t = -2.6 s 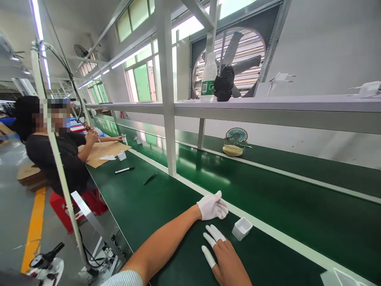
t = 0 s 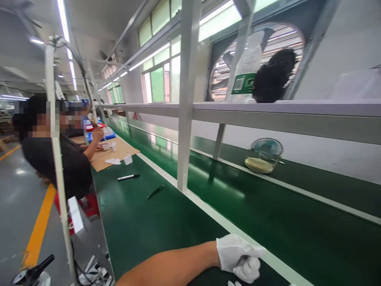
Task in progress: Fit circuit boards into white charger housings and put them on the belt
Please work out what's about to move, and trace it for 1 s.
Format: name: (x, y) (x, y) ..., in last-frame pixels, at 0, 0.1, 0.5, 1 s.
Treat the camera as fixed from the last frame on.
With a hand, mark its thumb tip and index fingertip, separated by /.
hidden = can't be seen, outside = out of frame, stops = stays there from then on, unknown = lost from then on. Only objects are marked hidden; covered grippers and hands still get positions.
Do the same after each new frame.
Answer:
left hand: (262, 238)/(246, 253) (266, 245)/(244, 255) unknown

